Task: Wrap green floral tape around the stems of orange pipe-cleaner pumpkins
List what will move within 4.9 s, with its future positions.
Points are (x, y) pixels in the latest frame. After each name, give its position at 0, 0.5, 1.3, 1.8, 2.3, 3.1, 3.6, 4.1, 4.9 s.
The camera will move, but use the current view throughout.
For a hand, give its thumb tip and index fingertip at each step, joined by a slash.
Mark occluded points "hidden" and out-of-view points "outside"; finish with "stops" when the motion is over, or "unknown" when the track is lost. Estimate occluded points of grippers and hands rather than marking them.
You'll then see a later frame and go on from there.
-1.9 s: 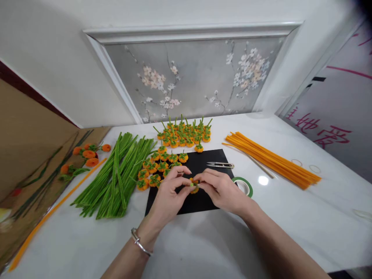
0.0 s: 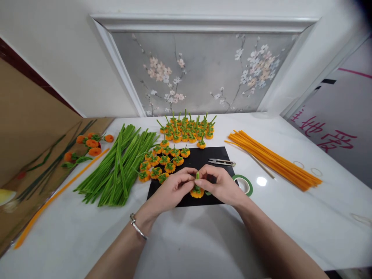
orange pipe-cleaner pumpkin with green stem: (197, 191) (193, 187) (193, 191) (196, 197) (196, 195) (196, 181) (190, 182) (196, 190) (195, 192)
left hand: (196, 183)/(196, 193) (191, 183)/(196, 185) (197, 187)/(191, 191) (198, 189)/(191, 195) (194, 182)/(196, 188) (194, 178)/(197, 178) (203, 187)/(193, 187) (202, 189)/(194, 192) (199, 187)/(191, 192)
right hand: (196, 180)/(200, 183) (200, 184)/(197, 184) (201, 179)/(193, 180) (196, 189)/(190, 182) (199, 187)/(199, 193) (200, 176)/(202, 183) (199, 179)/(200, 177) (202, 178)/(198, 174) (205, 177)/(197, 173)

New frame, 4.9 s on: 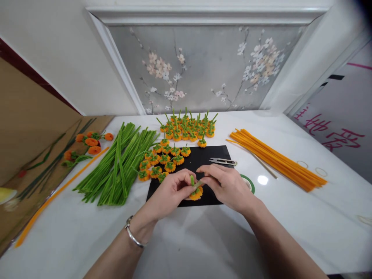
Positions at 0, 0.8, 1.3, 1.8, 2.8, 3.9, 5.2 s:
left hand: (199, 188)/(191, 193) (194, 185)/(194, 191) (195, 183)/(198, 187) (196, 184)/(190, 192) (202, 189)/(196, 185) (198, 191)/(195, 195) (194, 189)/(190, 193)
right hand: (206, 177)/(197, 173) (196, 184)/(195, 187) (198, 183)/(198, 188) (200, 182)/(201, 188) (202, 182)/(196, 187) (198, 183)/(196, 187) (197, 187)/(198, 189)

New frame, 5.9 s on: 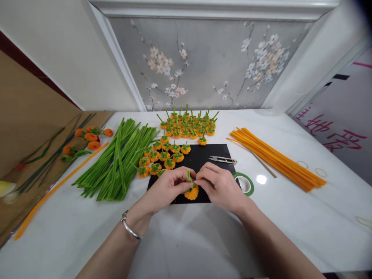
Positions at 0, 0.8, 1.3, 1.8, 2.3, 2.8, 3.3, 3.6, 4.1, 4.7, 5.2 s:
orange pipe-cleaner pumpkin with green stem: (191, 192) (192, 193) (190, 192) (192, 193) (194, 183) (191, 186) (190, 187) (191, 189) (190, 195) (189, 191) (187, 186)
left hand: (194, 184)/(189, 190) (197, 190)/(189, 192) (200, 186)/(186, 191) (198, 189)/(192, 194) (191, 182)/(199, 186) (193, 181)/(191, 189) (193, 173)/(195, 188) (199, 184)/(190, 185) (199, 190)/(192, 194) (197, 185)/(193, 192) (194, 185)/(193, 190)
right hand: (198, 179)/(197, 185) (200, 179)/(199, 185) (200, 179)/(198, 184) (196, 184)/(190, 179) (190, 183)/(193, 181) (199, 180)/(196, 184) (201, 179)/(199, 183) (200, 179)/(200, 183) (200, 179)/(199, 185) (205, 178)/(197, 166) (198, 178)/(197, 184)

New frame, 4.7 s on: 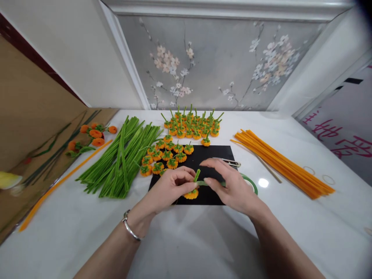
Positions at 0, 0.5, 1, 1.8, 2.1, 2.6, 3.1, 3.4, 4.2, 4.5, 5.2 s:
orange pipe-cleaner pumpkin with green stem: (191, 192) (190, 187) (192, 195) (192, 196) (196, 199) (193, 198) (195, 198) (196, 193) (194, 190) (193, 196) (193, 199)
left hand: (200, 186)/(195, 194) (196, 186)/(195, 191) (195, 186)/(202, 193) (198, 186)/(196, 193) (203, 193)/(196, 196) (202, 190)/(192, 194) (203, 190)/(199, 194) (201, 185)/(204, 191) (195, 182)/(194, 188) (199, 185)/(198, 193) (206, 190)/(193, 193)
right hand: (208, 179)/(200, 167) (200, 179)/(200, 185) (198, 179)/(201, 184) (200, 183)/(202, 190) (204, 183)/(204, 189) (204, 184)/(206, 190) (209, 178)/(200, 167) (202, 180)/(203, 185) (202, 180)/(200, 179) (202, 183)/(201, 189) (204, 183)/(202, 189)

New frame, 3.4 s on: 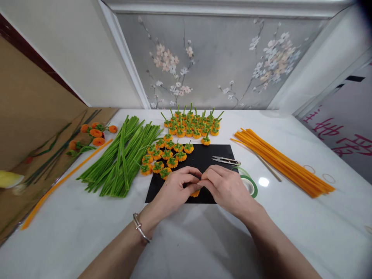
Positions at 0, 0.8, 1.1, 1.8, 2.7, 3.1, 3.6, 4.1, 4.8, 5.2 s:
left hand: (201, 184)/(204, 189) (195, 181)/(194, 187) (198, 184)/(197, 191) (206, 188)/(193, 192) (200, 180)/(197, 189) (201, 182)/(195, 192) (203, 178)/(201, 193) (202, 184)/(198, 174) (209, 197)/(201, 175) (198, 175)/(198, 175)
right hand: (202, 179)/(203, 184) (202, 179)/(199, 177) (201, 182)/(201, 187) (204, 182)/(202, 188) (202, 178)/(199, 174) (203, 183)/(198, 175) (200, 184)/(199, 182) (204, 177)/(203, 180) (206, 174)/(205, 182) (208, 174)/(208, 182)

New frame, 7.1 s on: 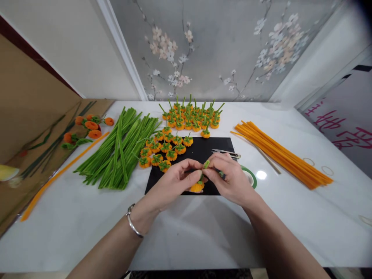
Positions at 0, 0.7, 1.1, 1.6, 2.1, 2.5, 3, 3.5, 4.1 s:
orange pipe-cleaner pumpkin with green stem: (197, 186) (197, 180) (197, 191) (199, 186) (192, 176) (196, 173) (195, 196) (198, 204) (198, 191)
left hand: (203, 173)/(204, 171) (200, 177)/(203, 181) (204, 189)/(204, 191) (202, 173)/(203, 172) (199, 173)/(199, 177) (196, 173)/(203, 173) (202, 188)/(201, 191) (204, 202)/(200, 196) (205, 188)/(201, 194)
right hand: (206, 168)/(209, 178) (201, 170)/(203, 177) (201, 176)/(205, 186) (205, 170)/(210, 178) (202, 169)/(204, 177) (201, 169)/(201, 175) (202, 176)/(204, 185) (201, 185)/(201, 193) (201, 177)/(202, 185)

